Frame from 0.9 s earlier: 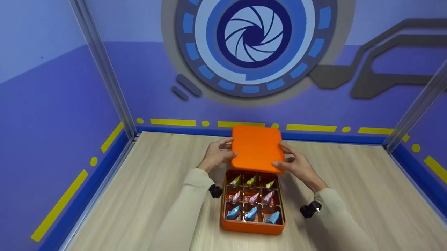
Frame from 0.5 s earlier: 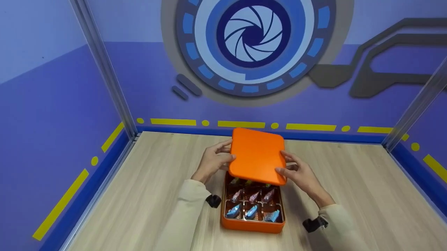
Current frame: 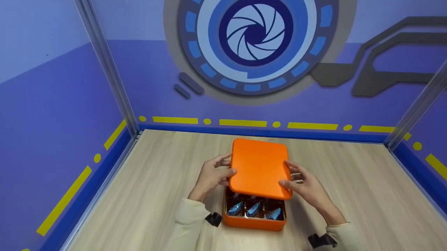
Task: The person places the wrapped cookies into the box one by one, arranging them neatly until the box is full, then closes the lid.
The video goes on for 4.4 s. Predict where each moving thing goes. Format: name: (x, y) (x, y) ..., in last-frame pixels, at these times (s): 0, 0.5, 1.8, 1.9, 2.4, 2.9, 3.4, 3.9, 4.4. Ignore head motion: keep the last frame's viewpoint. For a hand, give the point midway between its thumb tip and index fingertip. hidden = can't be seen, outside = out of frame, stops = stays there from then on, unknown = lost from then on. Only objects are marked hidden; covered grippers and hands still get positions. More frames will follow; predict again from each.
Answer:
orange square box lid: (260, 168) (257, 182) (254, 190) stops
left hand: (237, 163) (234, 179) (232, 189) (232, 189) (232, 189) (238, 177) (239, 177) (239, 177) (241, 189)
right hand: (285, 173) (281, 187) (278, 193) (278, 194) (277, 193) (272, 180) (272, 181) (272, 181) (271, 189)

